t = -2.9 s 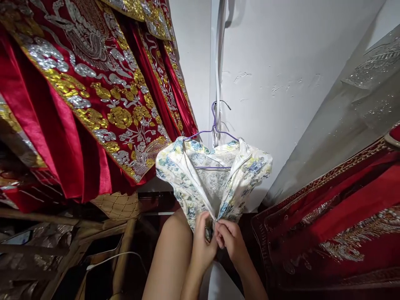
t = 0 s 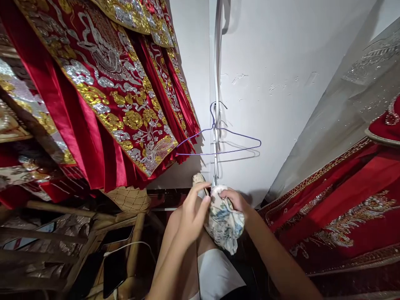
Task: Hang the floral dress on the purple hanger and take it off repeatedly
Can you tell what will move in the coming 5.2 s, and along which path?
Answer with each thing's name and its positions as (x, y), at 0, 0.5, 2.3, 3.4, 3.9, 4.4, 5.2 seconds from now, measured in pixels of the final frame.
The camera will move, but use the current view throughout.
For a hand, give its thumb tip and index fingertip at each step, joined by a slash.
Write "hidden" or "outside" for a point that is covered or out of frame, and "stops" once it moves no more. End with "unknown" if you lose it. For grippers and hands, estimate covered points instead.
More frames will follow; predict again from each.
floral dress: (224, 221) (217, 197) hidden (232, 163) (183, 223) (211, 176) (208, 174)
purple wire hanger: (216, 140) (216, 140) (216, 140) (213, 122) (178, 183) (227, 135) (216, 132)
left hand: (210, 197)/(212, 184) (192, 194)/(184, 199) unknown
right hand: (216, 195)/(216, 196) (233, 158)/(223, 149) unknown

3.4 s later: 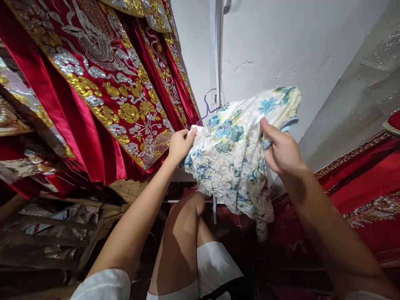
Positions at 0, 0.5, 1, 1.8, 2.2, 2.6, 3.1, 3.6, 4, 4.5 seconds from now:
floral dress: (233, 158) (182, 217) (211, 171) (208, 169) (206, 172) (219, 171) (220, 172) (217, 168) (219, 169) (223, 175)
purple wire hanger: (211, 115) (175, 178) (227, 129) (213, 126) stops
left hand: (195, 129)/(187, 141) (178, 132)/(195, 141) (198, 157)/(203, 164) (208, 202)/(205, 191) (202, 201)/(199, 193) (219, 206)/(220, 211) (223, 209)/(224, 210) (225, 212)/(226, 213) (224, 214)/(227, 214) (222, 140)/(225, 140)
right hand: (257, 119)/(248, 123) (212, 194)/(200, 172) (248, 155)/(255, 130) (222, 198)/(220, 202) (223, 194)/(226, 209) (216, 204)/(216, 216) (225, 124)/(225, 132) (220, 142)/(221, 151) (224, 140)/(221, 147) (227, 144)/(226, 151)

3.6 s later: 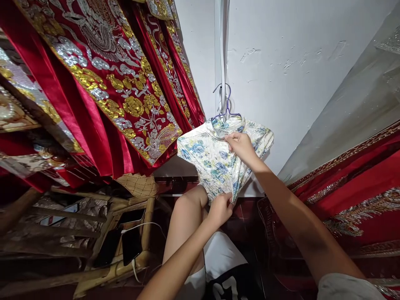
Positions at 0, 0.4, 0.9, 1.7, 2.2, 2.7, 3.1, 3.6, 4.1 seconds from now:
floral dress: (222, 163) (224, 163) (229, 169) (222, 161) (235, 177) (230, 213) (227, 191) (216, 179) (222, 173)
left hand: (229, 205)/(231, 206) (229, 206)/(232, 207) (228, 133)/(231, 134) (176, 143)/(175, 150) (212, 168)/(213, 173) (242, 194)/(241, 193) (213, 198)/(205, 200) (183, 175)/(181, 177) (190, 135)/(193, 141)
right hand: (225, 136)/(226, 145) (229, 134)/(226, 141) (233, 137)/(232, 145) (233, 171)/(234, 178) (232, 187)/(237, 196) (231, 170)/(221, 181) (235, 160)/(230, 155) (245, 149)/(246, 152) (249, 153)/(250, 157)

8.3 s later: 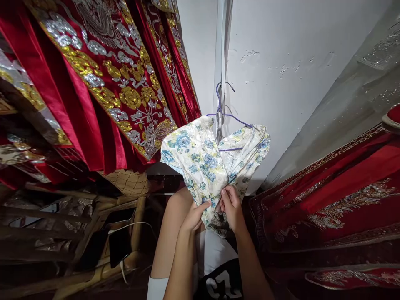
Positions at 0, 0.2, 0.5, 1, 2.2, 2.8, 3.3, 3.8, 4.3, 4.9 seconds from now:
floral dress: (212, 167) (212, 169) (215, 168) (224, 161) (227, 165) (223, 169) (220, 163) (211, 153) (221, 164) (217, 185)
right hand: (222, 189)/(222, 196) (224, 190)/(226, 202) (227, 193)/(232, 205) (215, 197)/(217, 206) (226, 134)/(223, 138) (234, 134)/(235, 140) (220, 140)/(220, 146) (218, 156)/(222, 162) (221, 189)/(227, 198) (222, 193)/(222, 202)

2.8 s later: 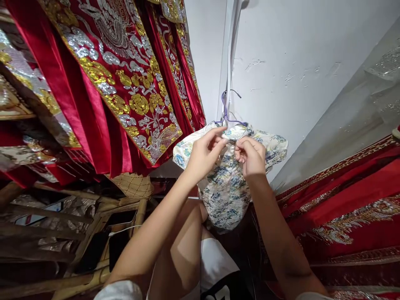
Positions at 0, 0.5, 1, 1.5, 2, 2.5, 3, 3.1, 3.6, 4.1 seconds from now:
floral dress: (226, 177) (223, 170) (215, 160) (224, 171) (219, 192) (226, 213) (225, 195) (223, 193) (213, 184) (214, 179)
left hand: (226, 142)/(228, 138) (219, 140)/(220, 146) (173, 122)/(176, 129) unknown
right hand: (238, 142)/(239, 148) (224, 147)/(223, 153) (222, 162)/(225, 169) (224, 196)/(230, 206) (224, 200)/(224, 209) (226, 186)/(224, 192) (232, 163)/(225, 160) (234, 155)/(227, 143) (244, 155)/(242, 157) (250, 159)/(247, 143)

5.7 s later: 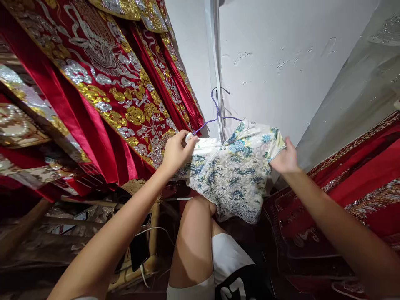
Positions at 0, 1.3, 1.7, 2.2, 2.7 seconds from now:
floral dress: (233, 171) (227, 158) (218, 166) stops
purple wire hanger: (220, 125) (246, 113) (222, 127) stops

